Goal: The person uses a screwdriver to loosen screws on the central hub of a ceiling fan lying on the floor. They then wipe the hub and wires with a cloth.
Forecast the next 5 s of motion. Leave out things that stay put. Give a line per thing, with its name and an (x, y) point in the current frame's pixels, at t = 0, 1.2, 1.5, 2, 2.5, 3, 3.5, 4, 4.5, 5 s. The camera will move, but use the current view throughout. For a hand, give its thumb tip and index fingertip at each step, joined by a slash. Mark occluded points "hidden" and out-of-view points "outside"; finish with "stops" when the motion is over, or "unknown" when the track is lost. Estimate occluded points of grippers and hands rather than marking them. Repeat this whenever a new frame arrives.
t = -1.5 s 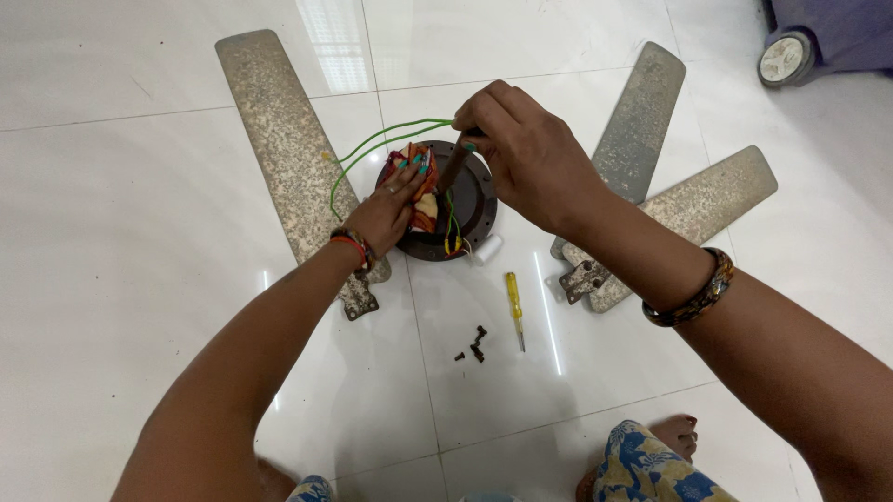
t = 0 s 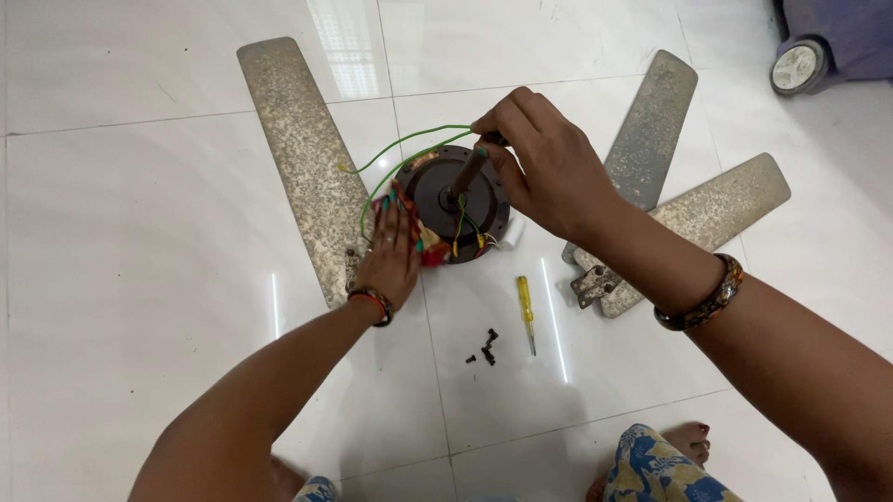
red and cream patterned cloth: (416, 234) (443, 159) (420, 202) (456, 252) (472, 235) (487, 220) (403, 231) (436, 203) (443, 166) (439, 202)
dark brown fan motor hub with rod and wires: (451, 204) (452, 204) (450, 210) (450, 210) (447, 202) (461, 199) (466, 203) stops
left hand: (414, 250)/(400, 211) (437, 193)/(455, 161) (427, 243)/(423, 197) (472, 298)/(482, 254) (527, 197)/(516, 163) (494, 250)/(507, 225) (403, 275)/(420, 245) (452, 216)/(448, 172) (455, 239)/(467, 175) (431, 266)/(459, 212)
right hand: (488, 147)/(487, 131) (488, 149)/(486, 132) (486, 144)/(488, 129) (488, 147)/(488, 131) (500, 155)/(483, 135) (489, 147)/(491, 129) (515, 131)/(518, 114) (504, 130)/(528, 108) stops

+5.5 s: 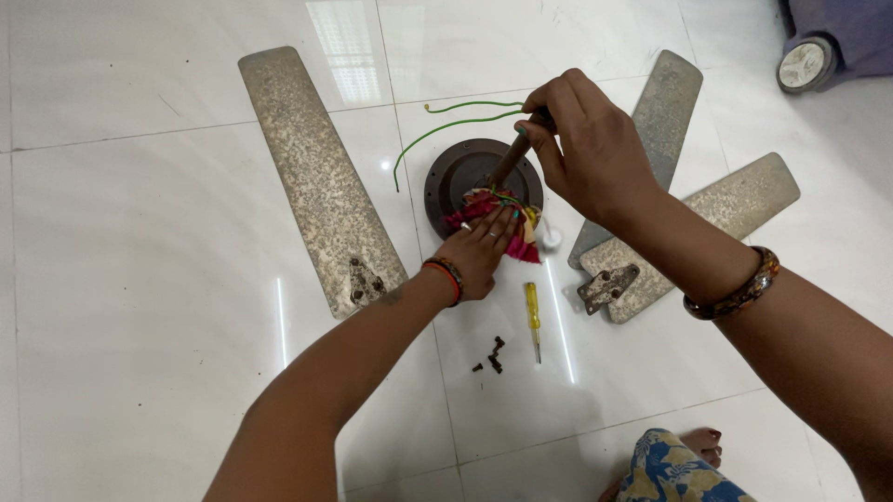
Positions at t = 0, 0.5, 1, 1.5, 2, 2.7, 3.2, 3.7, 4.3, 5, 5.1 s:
red and cream patterned cloth: (498, 222) (509, 173) (501, 219) (450, 206) (442, 171) (528, 238) (486, 215) (520, 216) (460, 246) (443, 165) (440, 175)
dark brown fan motor hub with rod and wires: (483, 195) (476, 200) (487, 201) (487, 199) (487, 201) (490, 202) (486, 202) (488, 200) (500, 206) stops
left hand: (487, 276)/(509, 220) (540, 236)/(522, 195) (494, 276)/(496, 246) (455, 265)/(460, 209) (447, 259)/(450, 182) (516, 273)/(530, 246) (549, 220)/(535, 169) (513, 269)/(543, 230) (447, 282)/(471, 251) (452, 206)/(456, 173) (453, 216)/(451, 184)
right hand: (524, 126)/(537, 109) (529, 140)/(530, 121) (523, 138)/(535, 123) (523, 138)/(539, 120) (519, 141)/(537, 122) (524, 150)/(540, 128) (511, 154)/(531, 127) (519, 150)/(544, 126) (535, 154)/(563, 133) stops

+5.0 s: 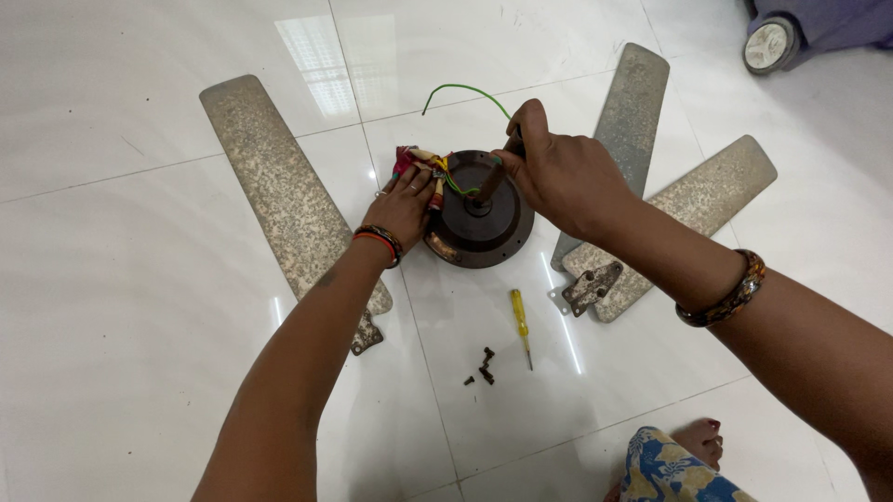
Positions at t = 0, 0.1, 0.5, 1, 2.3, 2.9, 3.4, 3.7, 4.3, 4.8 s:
red and cream patterned cloth: (419, 172) (416, 181) (434, 238) (449, 232) (484, 261) (503, 220) (475, 188) (494, 245) (454, 245) (499, 242)
dark brown fan motor hub with rod and wires: (476, 208) (477, 208) (477, 207) (479, 209) (465, 230) (470, 229) stops
left hand: (431, 211)/(433, 178) (433, 221)/(429, 189) (453, 290)/(452, 253) (468, 272)/(488, 255) (458, 245)/(465, 249) (479, 294)/(432, 198) (480, 296)/(434, 197) (481, 296)/(437, 194) (447, 246)/(428, 192) (469, 299)/(432, 198)
right hand: (497, 160)/(521, 134) (497, 158)/(522, 131) (502, 152)/(529, 131) (501, 156)/(528, 134) (521, 294)/(480, 268) (514, 242)/(506, 191) (496, 238)/(483, 208) (493, 295)/(492, 249) (435, 285)/(439, 232) (504, 283)/(498, 235)

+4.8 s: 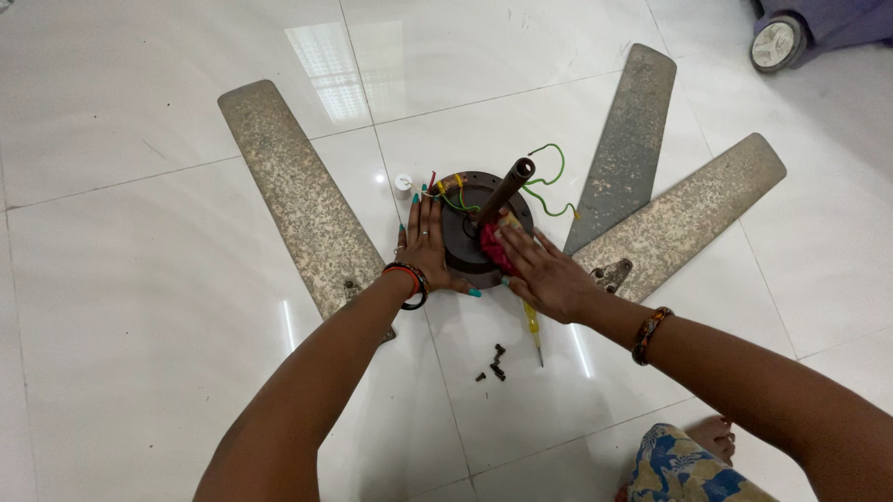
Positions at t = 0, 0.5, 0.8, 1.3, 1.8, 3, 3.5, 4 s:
red and cream patterned cloth: (501, 241) (473, 184) (516, 232) (453, 266) (464, 264) (467, 264) (466, 263) (429, 196)
left hand: (473, 298)/(435, 199) (475, 300)/(437, 202) (472, 298)/(435, 201) (458, 286)/(449, 207) (469, 297)/(434, 202) (444, 285)/(416, 193) (450, 289)/(414, 212) (455, 288)/(411, 208)
right hand: (507, 282)/(500, 235) (487, 217)/(474, 177) (519, 265)/(523, 218) (510, 281)/(454, 279) (523, 279)/(467, 270) (460, 303)/(435, 264) (472, 304)/(454, 267) (429, 253)/(429, 202)

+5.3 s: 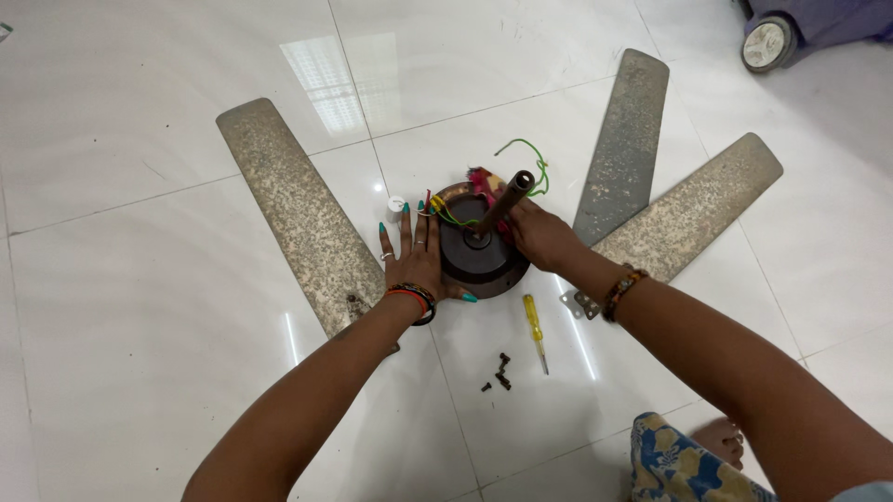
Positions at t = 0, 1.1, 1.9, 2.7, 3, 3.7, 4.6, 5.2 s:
red and cream patterned cloth: (490, 190) (473, 189) (454, 193) (487, 257) (481, 251) (488, 284) (487, 271) (470, 197)
left hand: (471, 305)/(430, 213) (477, 298)/(462, 221) (482, 296)/(454, 213) (455, 292)/(455, 217) (427, 286)/(451, 219) (426, 282)/(451, 214) (441, 274)/(451, 214) (443, 268)/(454, 210)
right hand: (514, 230)/(499, 194) (492, 181)/(471, 170) (474, 219)/(453, 206) (512, 307)/(491, 264) (454, 293)/(438, 260) (533, 305)/(484, 300) (513, 293)/(476, 269) (487, 222)/(469, 188)

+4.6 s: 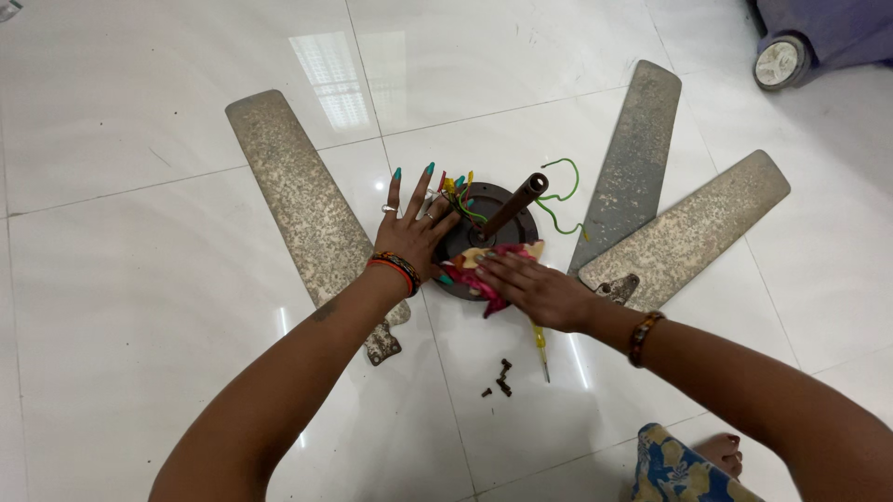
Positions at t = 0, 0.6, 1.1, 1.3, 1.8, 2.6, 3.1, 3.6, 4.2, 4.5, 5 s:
red and cream patterned cloth: (490, 272) (476, 197) (519, 278) (523, 243) (513, 251) (489, 267) (474, 278) (476, 282) (464, 264) (512, 252) (475, 201)
left hand: (444, 273)/(457, 213) (446, 267)/(460, 209) (434, 264)/(453, 204) (435, 251)/(449, 199) (434, 259)/(434, 201) (425, 228)/(440, 198) (425, 248)/(431, 193) (425, 231)/(417, 204) (435, 229)/(413, 226) (463, 251)/(424, 231) (466, 252)/(426, 227)
right hand: (515, 295)/(479, 269) (492, 223)/(476, 188) (545, 306)/(524, 277) (540, 267)/(532, 229) (538, 257)/(494, 240) (430, 257)/(439, 208) (503, 307)/(460, 295) (502, 315)/(466, 298) (450, 297)/(436, 256) (529, 275)/(509, 238) (493, 232)/(472, 203)

